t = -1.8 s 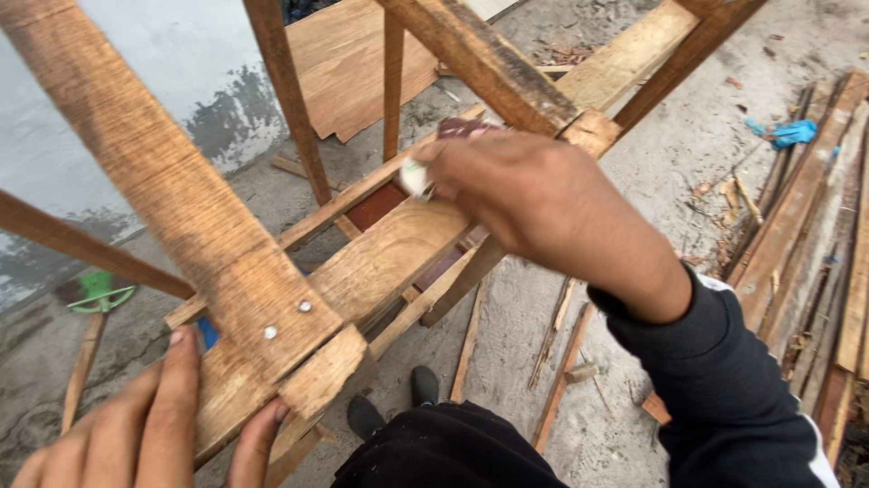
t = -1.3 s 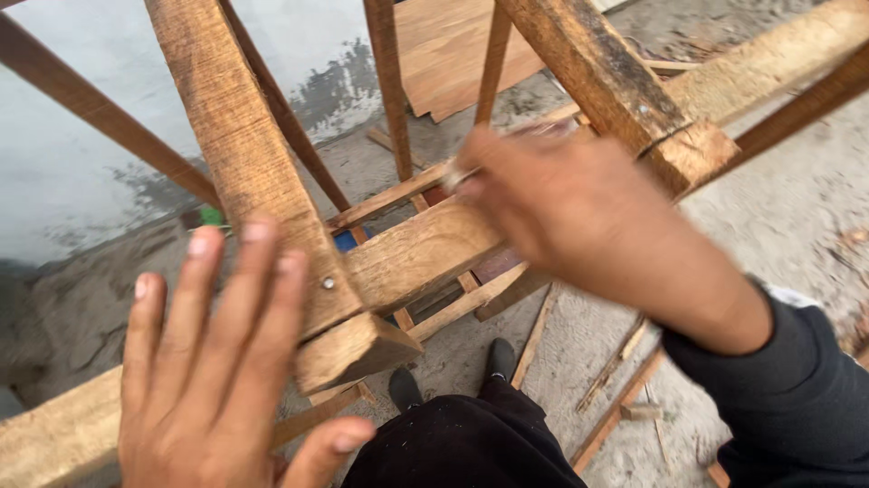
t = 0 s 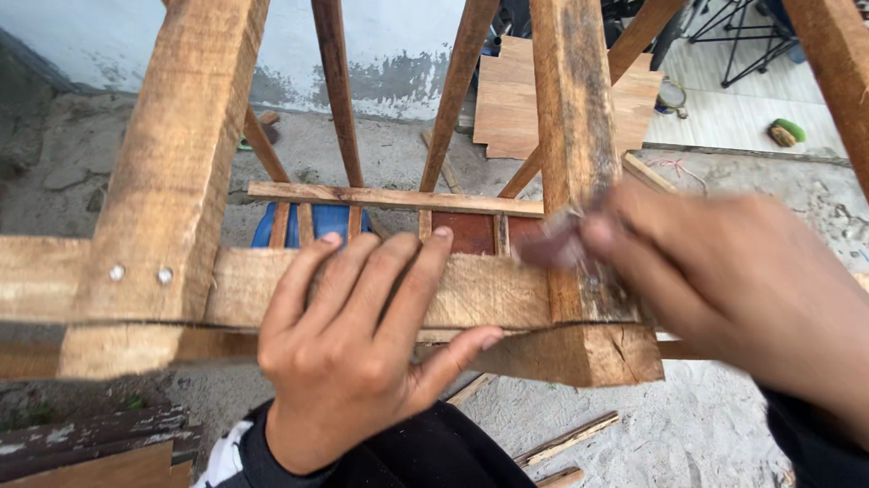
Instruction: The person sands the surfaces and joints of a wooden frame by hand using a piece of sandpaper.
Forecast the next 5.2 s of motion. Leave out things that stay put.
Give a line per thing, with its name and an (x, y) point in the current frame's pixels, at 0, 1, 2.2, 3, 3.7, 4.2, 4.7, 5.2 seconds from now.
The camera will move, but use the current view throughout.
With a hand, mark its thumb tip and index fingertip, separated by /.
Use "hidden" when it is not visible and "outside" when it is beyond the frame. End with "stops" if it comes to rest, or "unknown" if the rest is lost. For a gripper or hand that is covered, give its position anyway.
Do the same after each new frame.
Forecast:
worn maroon sandpaper with white backing: (557, 244) (649, 268) (623, 248) (585, 304) (541, 294) (583, 325) (507, 284) (543, 287)
left hand: (498, 322)/(435, 238) (431, 346)/(390, 252) (406, 332)/(373, 248) (490, 392)/(476, 321) (399, 342)/(427, 288) unknown
right hand: (590, 236)/(615, 245) (640, 335)/(640, 255) (645, 330)/(635, 294) (618, 347)/(575, 282) (576, 337)/(535, 280) (531, 397)/(557, 327) (512, 375)/(528, 302) (567, 394)/(559, 314)

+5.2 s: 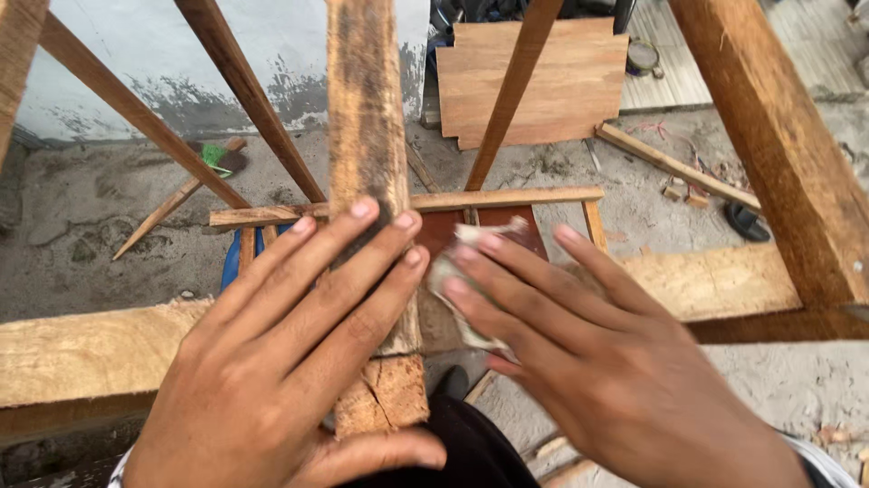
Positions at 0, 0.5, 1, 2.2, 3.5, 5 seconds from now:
worn maroon sandpaper with white backing: (478, 278) (606, 292) (668, 301) (658, 224) (591, 270) (490, 284)
left hand: (440, 467)/(407, 259) (465, 486)/(417, 267) (463, 480)/(385, 293) (389, 405)/(342, 262) (404, 410)/(348, 270) (475, 417)/(466, 289)
right hand: (515, 386)/(493, 305) (613, 385)/(602, 286) (672, 387)/(652, 307) (761, 282)/(717, 210) (566, 317)/(564, 261) (529, 370)/(507, 295)

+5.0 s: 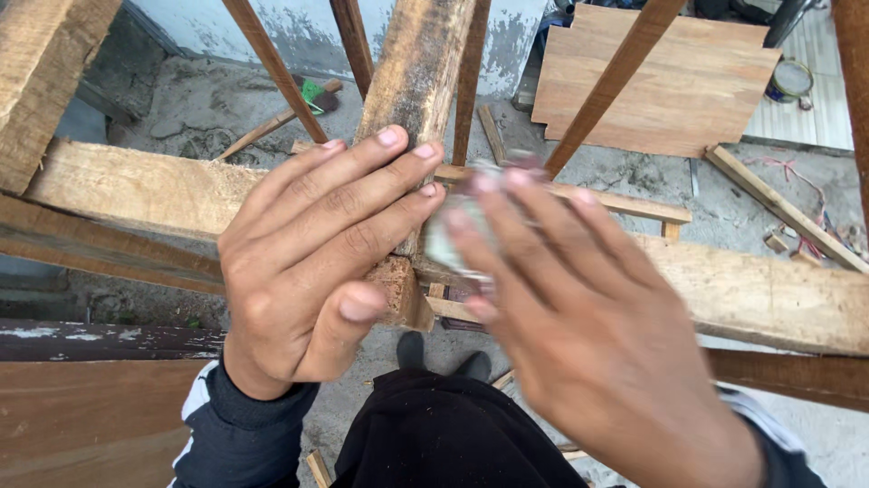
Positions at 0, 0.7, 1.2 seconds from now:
worn maroon sandpaper with white backing: (475, 217) (619, 233) (540, 249)
left hand: (369, 294)/(433, 194) (440, 368)/(372, 154) (452, 356)/(380, 160)
right hand: (494, 319)/(491, 233) (577, 228)/(589, 169) (544, 332)/(552, 253)

